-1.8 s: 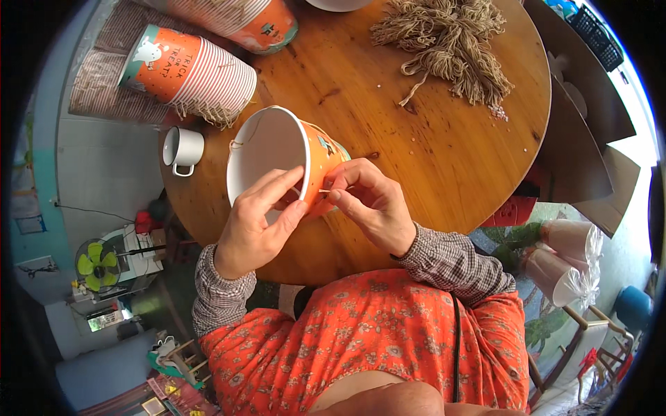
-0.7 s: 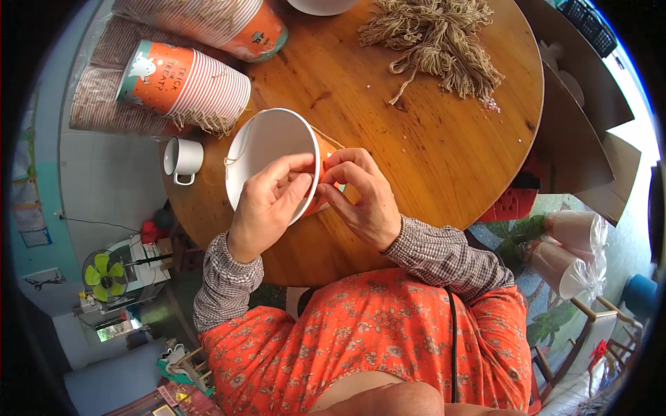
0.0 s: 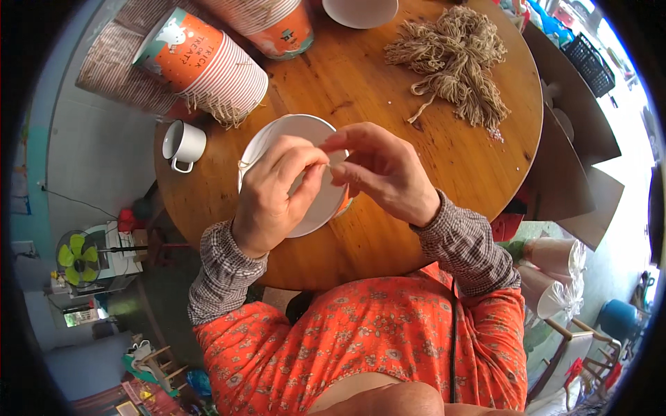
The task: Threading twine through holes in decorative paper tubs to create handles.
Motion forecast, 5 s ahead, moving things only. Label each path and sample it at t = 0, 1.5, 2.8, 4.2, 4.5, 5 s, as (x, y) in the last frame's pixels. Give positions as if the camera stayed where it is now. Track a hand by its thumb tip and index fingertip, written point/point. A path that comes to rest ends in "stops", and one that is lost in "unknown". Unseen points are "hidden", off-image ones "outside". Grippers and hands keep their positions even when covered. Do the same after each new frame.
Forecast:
orange Halloween paper tub: (295, 172) (273, 180) stops
piece of twine: (329, 165) (332, 168) (334, 159) (298, 176) stops
left hand: (316, 166)/(320, 159) (323, 171)/(322, 162) (327, 177)/(327, 172) (313, 193)/(320, 188) (316, 196)/(327, 204) (316, 199)/(326, 205)
right hand: (341, 165)/(339, 151) (339, 179)/(341, 161) (346, 159)/(347, 155) (325, 192)/(322, 185) (341, 179)/(331, 170) (338, 184)/(333, 174)

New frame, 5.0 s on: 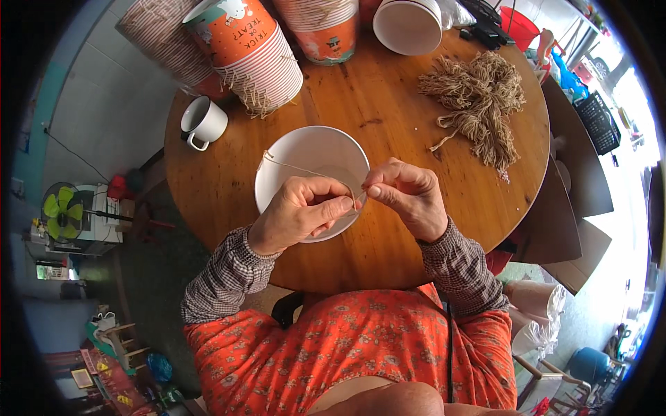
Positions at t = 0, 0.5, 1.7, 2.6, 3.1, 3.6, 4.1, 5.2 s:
orange Halloween paper tub: (311, 179) (307, 177) (336, 166) (351, 164) stops
piece of twine: (335, 180) (313, 177) (369, 153) (382, 151) (379, 151) (380, 149) (374, 146) (366, 173)
left hand: (349, 201)/(354, 208) (332, 205)/(343, 203) (336, 197)/(337, 192) (335, 190)/(337, 191) (341, 193)/(336, 186) (338, 199)/(338, 193) (333, 186)/(342, 195) (343, 202)/(343, 192)
right hand: (371, 191)/(368, 181) (357, 212)/(355, 203) (353, 198)/(352, 191) (357, 201)/(350, 194) (350, 203)/(352, 194) (353, 199)/(356, 192) (354, 199)/(353, 183) (370, 177)/(373, 173)

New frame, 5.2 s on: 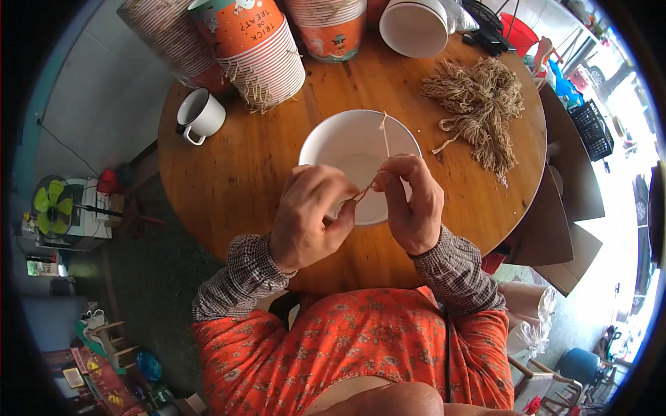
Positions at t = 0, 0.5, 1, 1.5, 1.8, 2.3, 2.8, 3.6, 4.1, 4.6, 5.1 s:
orange Halloween paper tub: (359, 164) (367, 171) (364, 161) (364, 149) (329, 122) outside (216, 8) outside (221, 7) (239, 22) (241, 17)
piece of twine: (377, 175) (402, 146) (415, 121) (378, 202) (349, 167) (198, 27) hidden hidden hidden hidden hidden
left hand: (352, 203)/(354, 192) (353, 196)/(356, 186) (338, 215)/(337, 215) (351, 210)/(356, 198) (332, 165)/(333, 155) (192, 27)/(193, 25) (183, 27)/(172, 28) outside (164, 1)/outside (191, 9)/(196, 5) (190, 8)/outside
right hand: (381, 179)/(384, 174) (379, 196)/(371, 176) (448, 143)/(443, 130) (416, 199)/(411, 188) (405, 189)/(404, 181) (399, 165)/(398, 161) (398, 167)/(397, 162) (394, 169)/(394, 165) (394, 170)/(394, 166) (396, 170)/(398, 166) (402, 158)/(403, 155)

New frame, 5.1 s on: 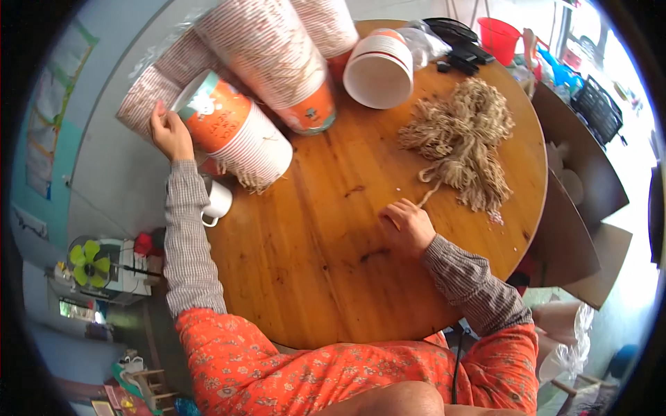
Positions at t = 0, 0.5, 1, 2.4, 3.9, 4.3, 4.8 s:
orange Halloween paper tub: (378, 78) (378, 78) (377, 76) (350, 98) (342, 142) stops
piece of twine: (430, 191) (430, 191) (430, 191) (430, 191) (426, 181) (415, 186) (397, 200)
left hand: (166, 113)/(158, 104) (332, 168)/(330, 158) (346, 165)/(345, 159) (343, 153)/(332, 144) (388, 203)/(391, 190) (386, 197)/(389, 186) (396, 210)/(405, 209)
right hand: (380, 220)/(381, 217) (417, 129)/(418, 124) (379, 54)/(380, 46) (373, 73)/(370, 61) (440, 159)/(441, 157) (425, 177)/(424, 173) (403, 199)/(401, 189)

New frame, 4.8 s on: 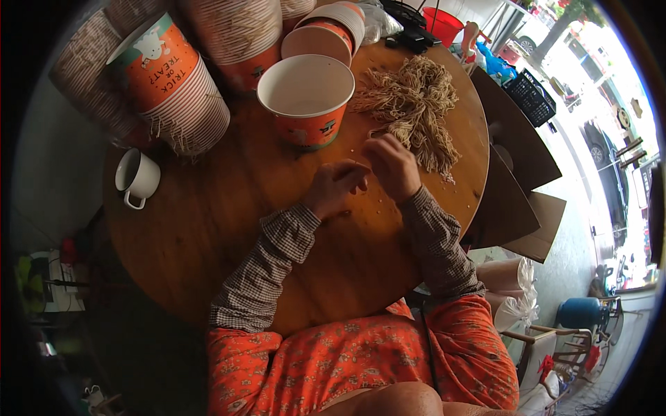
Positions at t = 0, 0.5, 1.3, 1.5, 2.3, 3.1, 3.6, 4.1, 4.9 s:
orange Halloween paper tub: (306, 99) (306, 99) (306, 99) (306, 99) (306, 99) (298, 126) (299, 137) (299, 137) (286, 144)
piece of twine: (369, 156) (349, 164) (327, 164) (326, 163) (326, 165) (341, 150) (339, 155) (337, 158) (333, 160)
left hand: (360, 170)/(367, 170) (339, 172)/(344, 182) (300, 150)/(317, 167) (308, 153)/(322, 178) (321, 164)/(319, 164) (301, 150)/(302, 138) (314, 162)/(318, 142) (324, 162)/(328, 144) (319, 156)/(321, 154)
right hand: (369, 158)/(368, 148) (364, 155)/(362, 150) (339, 167)/(338, 164) (340, 164)/(341, 161) (333, 168)/(336, 163) (342, 152)/(341, 150) (339, 160)/(339, 156) (335, 161)/(338, 157) (328, 163)/(331, 157)

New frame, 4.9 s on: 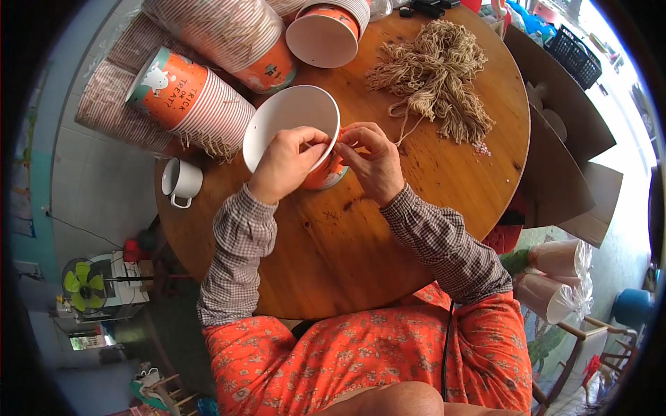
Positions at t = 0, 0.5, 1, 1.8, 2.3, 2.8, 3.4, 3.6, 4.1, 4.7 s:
orange Halloween paper tub: (297, 135) (295, 142) (314, 133) stops
piece of twine: (335, 145) (346, 146) (347, 142) (375, 120) (371, 129) (363, 122) (358, 121) (358, 131) (354, 130) (350, 124)
left hand: (325, 143)/(329, 140) (316, 132)/(313, 132) (322, 117)/(328, 117) (361, 126)/(362, 109) (358, 124)/(359, 110) (345, 134)/(345, 137) (346, 119)/(356, 124) (343, 119)/(352, 129) (349, 131)/(359, 132) (342, 124)/(347, 128)
right hand: (337, 148)/(341, 142) (356, 131)/(357, 123) (358, 155)/(363, 142) (387, 105)/(382, 102) (382, 126)/(378, 121) (380, 120)/(381, 113) (367, 120)/(366, 113) (372, 132)/(373, 125) (356, 120)/(357, 116) (357, 131)/(358, 121)

